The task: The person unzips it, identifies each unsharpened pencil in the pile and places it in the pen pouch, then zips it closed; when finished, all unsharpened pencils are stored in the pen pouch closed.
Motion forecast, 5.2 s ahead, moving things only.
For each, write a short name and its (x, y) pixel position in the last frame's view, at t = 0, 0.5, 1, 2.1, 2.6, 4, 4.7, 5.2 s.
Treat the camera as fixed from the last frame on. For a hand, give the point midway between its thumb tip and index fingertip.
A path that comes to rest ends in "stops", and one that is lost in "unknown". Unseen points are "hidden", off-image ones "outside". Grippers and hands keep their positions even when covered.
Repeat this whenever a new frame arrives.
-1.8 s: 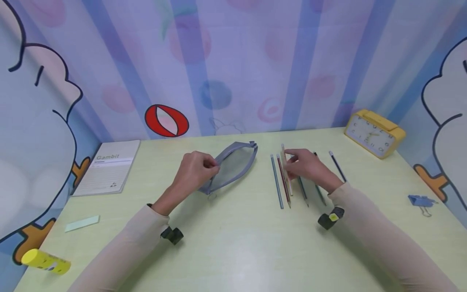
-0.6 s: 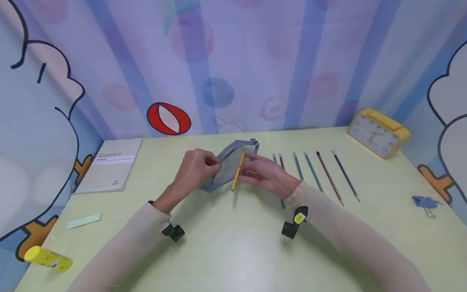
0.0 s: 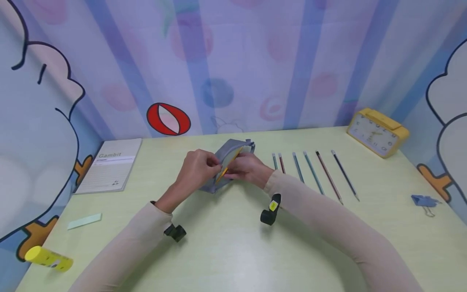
teal unsharpened pencil: (275, 163) (275, 163) (275, 163) (275, 163) (275, 163) (268, 176) (242, 177) (222, 175)
right hand: (229, 161) (233, 158) (250, 154) (271, 167) (270, 167) (262, 161) (244, 160) (232, 161)

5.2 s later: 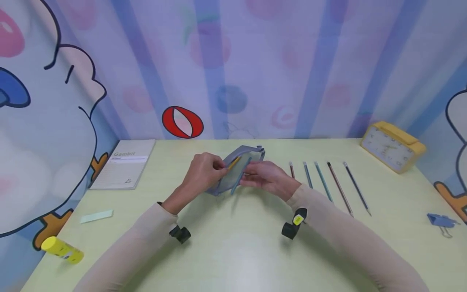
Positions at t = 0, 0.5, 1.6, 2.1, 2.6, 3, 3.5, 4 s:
left hand: (228, 168) (228, 168) (228, 168) (229, 170) (231, 171) (230, 170) (229, 170) (215, 186)
right hand: (242, 166) (239, 163) (242, 163) (242, 183) (230, 196) (227, 199) (228, 193) (226, 189)

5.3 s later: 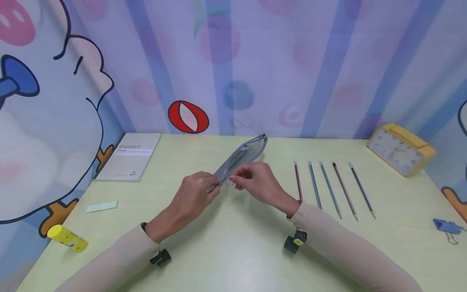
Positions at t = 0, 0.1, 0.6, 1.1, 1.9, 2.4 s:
gray mesh zippered pen pouch: (239, 160) (239, 160) (239, 164) (240, 164) (242, 164) (248, 170)
left hand: (222, 181) (222, 181) (220, 184) (215, 185) (208, 174) (209, 172)
right hand: (231, 176) (232, 174) (256, 158) (272, 146) (281, 149) (288, 167)

